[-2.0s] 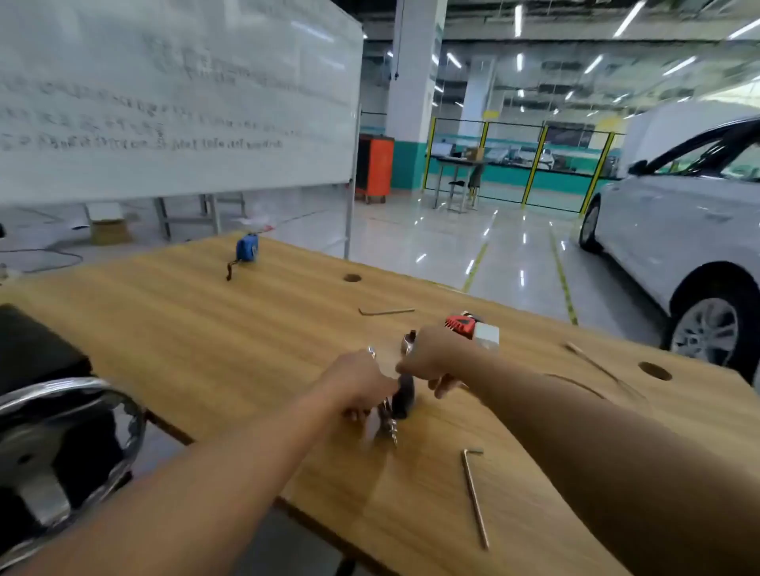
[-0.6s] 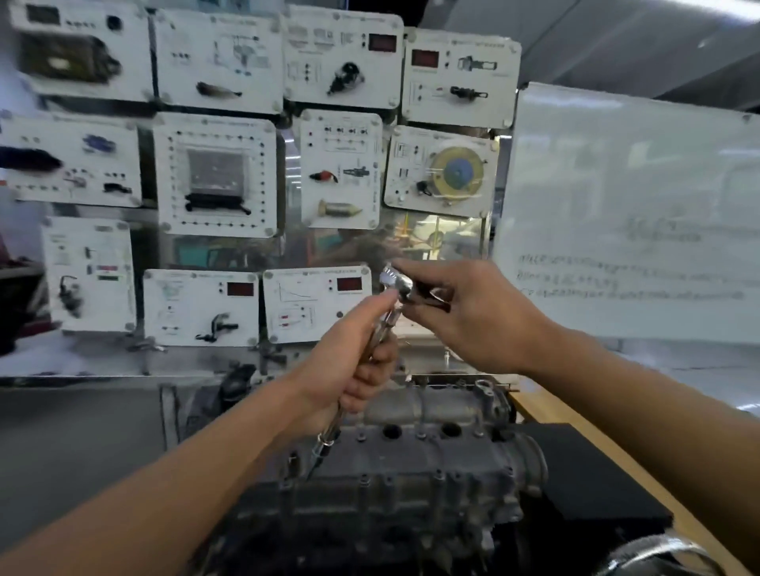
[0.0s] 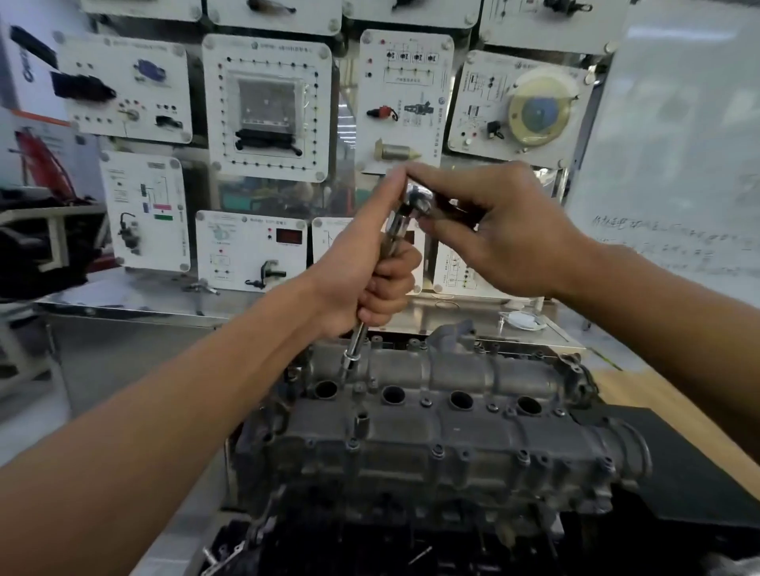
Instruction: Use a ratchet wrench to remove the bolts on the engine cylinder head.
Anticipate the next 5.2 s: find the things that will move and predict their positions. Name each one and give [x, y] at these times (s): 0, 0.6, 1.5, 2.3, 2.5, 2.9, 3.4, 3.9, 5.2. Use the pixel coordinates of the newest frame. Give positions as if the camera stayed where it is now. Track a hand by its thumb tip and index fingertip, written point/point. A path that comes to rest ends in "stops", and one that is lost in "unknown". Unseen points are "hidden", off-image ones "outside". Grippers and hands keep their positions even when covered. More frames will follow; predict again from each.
chrome ratchet wrench with black grip and socket extension: [427, 202] [466, 243] [491, 264] [489, 255] [488, 256] [496, 253] [495, 250] [581, 266] [575, 272]
left hand: [403, 168]/[375, 264] [429, 217]/[421, 254] [463, 236]/[459, 281] [480, 242]/[469, 261] [481, 241]/[471, 262] [475, 231]/[481, 276] [474, 232]/[467, 269] [565, 239]/[541, 291] [552, 242]/[563, 293]
right hand: [424, 214]/[401, 158] [506, 250]/[519, 250] [527, 261]/[550, 280] [529, 219]/[568, 267] [523, 224]/[572, 270] [540, 246]/[583, 275] [552, 229]/[563, 264] [706, 208]/[740, 287] [684, 225]/[694, 292]

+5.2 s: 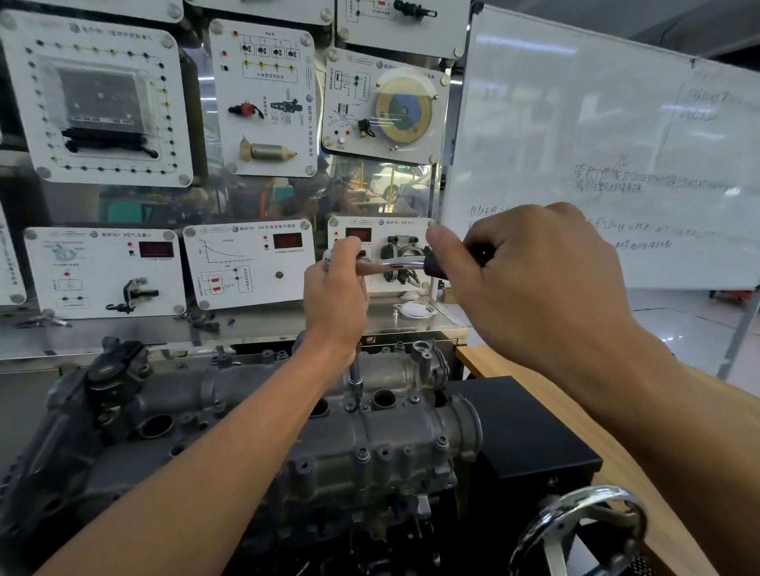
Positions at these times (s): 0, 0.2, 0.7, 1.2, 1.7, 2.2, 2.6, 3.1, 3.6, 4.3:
chrome ratchet wrench with black grip and socket extension: [378, 267] [379, 260] [372, 267] [374, 257] [384, 253] [381, 248] [390, 248] [380, 261] [383, 257] [395, 271]
left hand: [363, 239]/[385, 287] [363, 232]/[376, 282] [356, 240]/[363, 284] [402, 241]/[388, 283] [388, 232]/[376, 276] [376, 227]/[369, 243] [386, 222]/[375, 240] [380, 200]/[393, 240] [357, 223]/[372, 252] [398, 255]/[399, 281]
right hand: [434, 216]/[469, 276] [442, 212]/[476, 276] [411, 248]/[458, 307] [408, 247]/[440, 280] [398, 238]/[419, 264] [386, 239]/[397, 253] [392, 238]/[412, 245] [389, 250]/[433, 269] [438, 199]/[475, 260] [445, 204]/[461, 261]

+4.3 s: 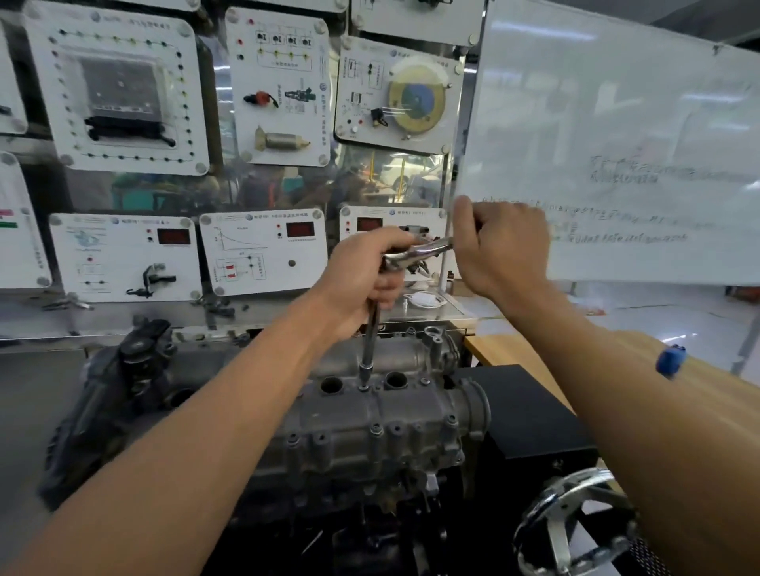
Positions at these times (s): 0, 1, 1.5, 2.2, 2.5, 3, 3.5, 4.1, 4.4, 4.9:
chrome ratchet wrench with black grip and socket extension: [410, 255] [398, 247] [391, 247] [408, 242] [385, 242] [372, 238] [413, 247] [323, 236] [322, 250] [318, 253]
left hand: [413, 240]/[414, 265] [394, 234]/[384, 241] [381, 233]/[374, 249] [396, 225]/[401, 235] [378, 231]/[373, 237] [349, 222]/[367, 241] [401, 239]/[435, 268] [292, 206]/[324, 231] [295, 221]/[319, 244] [296, 219]/[318, 248]
right hand: [460, 191]/[473, 247] [434, 201]/[463, 253] [421, 250]/[449, 270] [444, 241]/[484, 271] [417, 195]/[457, 245] [445, 196]/[478, 258] [464, 184]/[454, 215] [362, 210]/[399, 250] [359, 226]/[397, 269] [348, 249]/[387, 286]

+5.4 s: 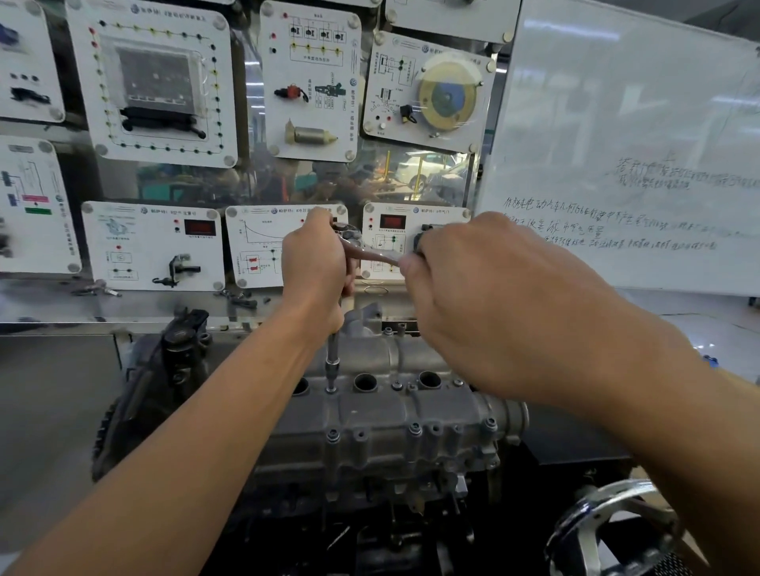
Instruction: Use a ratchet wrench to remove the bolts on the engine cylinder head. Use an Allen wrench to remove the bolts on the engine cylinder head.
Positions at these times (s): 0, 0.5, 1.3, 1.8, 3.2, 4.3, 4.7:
chrome ratchet wrench with black grip and socket extension: [366, 253] [391, 245] [510, 242] [517, 248] [526, 257] outside outside
left hand: [330, 226]/[348, 245] [404, 230]/[408, 260] [476, 217]/[485, 239] [483, 224]/[504, 248] [530, 235]/[534, 266] outside outside
right hand: [408, 278]/[434, 303] [416, 180]/[416, 232] [578, 230]/[616, 260] [587, 235]/[620, 266] [559, 273]/[580, 273] outside outside

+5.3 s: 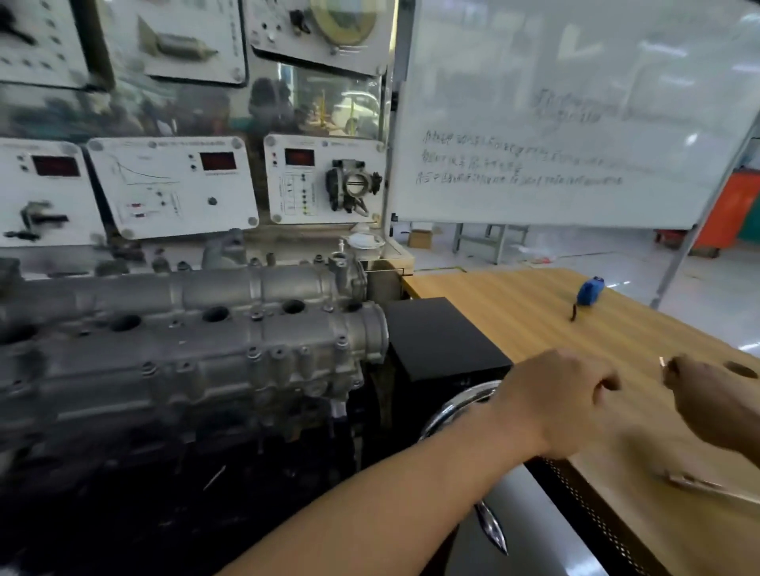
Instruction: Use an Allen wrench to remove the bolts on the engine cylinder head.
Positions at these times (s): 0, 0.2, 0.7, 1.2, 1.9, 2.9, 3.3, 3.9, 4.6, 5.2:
silver L-shaped Allen wrench: [664, 365] [545, 333] [412, 335] [407, 338] [391, 363] [343, 308] [358, 285] [292, 377] [255, 311] [260, 316]
left hand: [588, 387]/[606, 376] [522, 305]/[521, 281] [359, 279]/[378, 268] [347, 315]/[365, 296] [342, 330]/[361, 313] [353, 323]/[347, 326] [304, 269]/[310, 263] [252, 340]/[269, 324] [266, 327]/[258, 342] [254, 317]/[247, 337]
right hand: [667, 377]/[662, 383] [543, 294]/[532, 316] [362, 288]/[361, 299] [352, 308]/[346, 326] [353, 325]/[364, 349] [352, 290]/[347, 294] [304, 268]/[335, 276] [252, 331]/[280, 360] [270, 299]/[258, 306] [263, 305]/[280, 297]

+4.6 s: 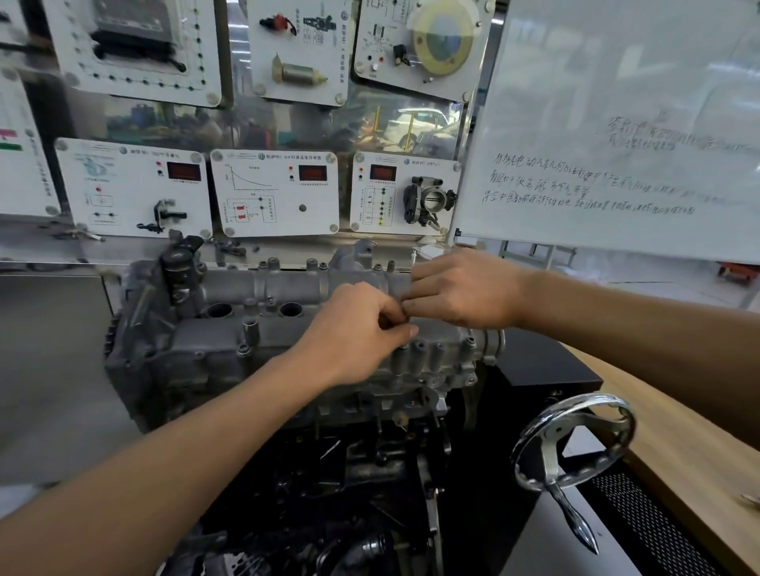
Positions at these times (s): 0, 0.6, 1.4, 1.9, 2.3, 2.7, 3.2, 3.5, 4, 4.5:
silver L-shaped Allen wrench: [410, 311] [416, 315] [367, 325] [350, 342] [347, 378] [335, 310] [329, 239] [270, 324] [267, 348] [266, 372]
left hand: [418, 325]/[409, 337] [412, 316]/[403, 331] [337, 322]/[358, 314] [333, 333]/[347, 324] [329, 340]/[345, 328] [340, 333]/[343, 304] [304, 243]/[314, 209] [236, 330]/[252, 320] [246, 334]/[263, 324] [244, 341]/[261, 327]
right hand: [418, 302]/[408, 307] [419, 307]/[422, 301] [366, 324]/[406, 341] [341, 339]/[389, 361] [332, 371]/[369, 381] [355, 291]/[349, 295] [319, 242]/[324, 239] [262, 329]/[299, 337] [251, 346]/[297, 364] [251, 376]/[287, 382]

